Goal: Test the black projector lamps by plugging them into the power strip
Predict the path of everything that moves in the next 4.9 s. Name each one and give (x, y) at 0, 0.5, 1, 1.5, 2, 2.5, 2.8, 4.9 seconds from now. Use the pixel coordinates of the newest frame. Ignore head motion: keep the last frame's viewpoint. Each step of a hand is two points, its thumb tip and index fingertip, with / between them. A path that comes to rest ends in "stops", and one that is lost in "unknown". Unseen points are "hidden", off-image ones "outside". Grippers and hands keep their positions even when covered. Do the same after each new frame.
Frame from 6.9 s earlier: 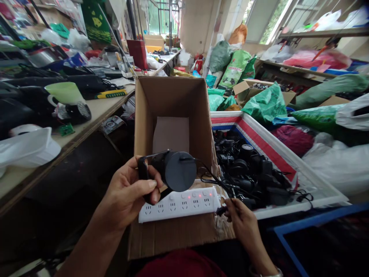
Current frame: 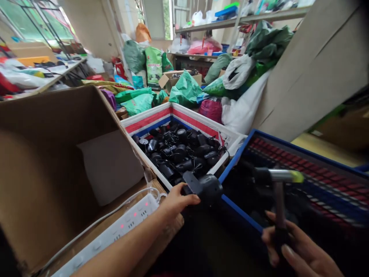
black projector lamp with cord: (208, 189) (218, 193) (217, 193) (212, 192) (187, 197) (179, 197) (187, 207) hidden
small hammer with yellow tip and black handle: hidden (247, 192) (292, 191) (256, 193) (218, 187) (180, 180) stops
left hand: (198, 198)/(195, 188) (219, 206)/(213, 194) (218, 206)/(212, 196) (203, 193)/(210, 198) (173, 196)/(192, 204) (187, 208)/(173, 194) (188, 240)/(176, 204) unknown

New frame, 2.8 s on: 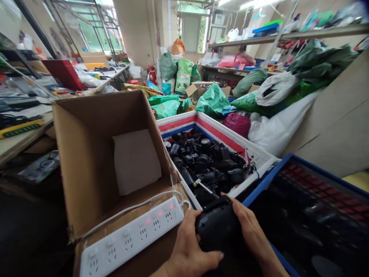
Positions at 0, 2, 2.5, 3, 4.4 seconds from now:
black projector lamp with cord: hidden hidden hidden (184, 218) (86, 212)
right hand: (234, 201)/(224, 192) (267, 161)/(269, 168) unknown

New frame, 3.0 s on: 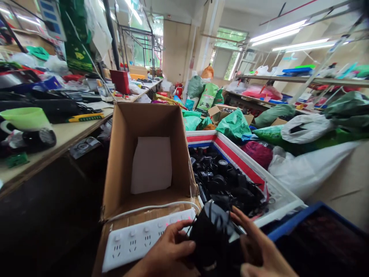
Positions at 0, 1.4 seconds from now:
black projector lamp with cord: (211, 231) (127, 196)
left hand: (197, 247)/(196, 224) (114, 222)/(110, 211)
right hand: (237, 268)/(227, 211) (224, 232)/(221, 234)

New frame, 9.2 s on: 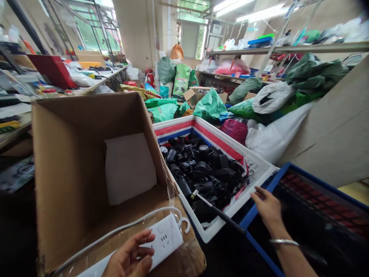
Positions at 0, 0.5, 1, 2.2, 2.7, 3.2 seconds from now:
black projector lamp with cord: hidden hidden (205, 155) (175, 253) (153, 255) (126, 222)
right hand: (250, 191)/(253, 187) (199, 163)/(200, 164) (241, 150)/(238, 161) (199, 249)/(180, 242) outside/(182, 275) outside

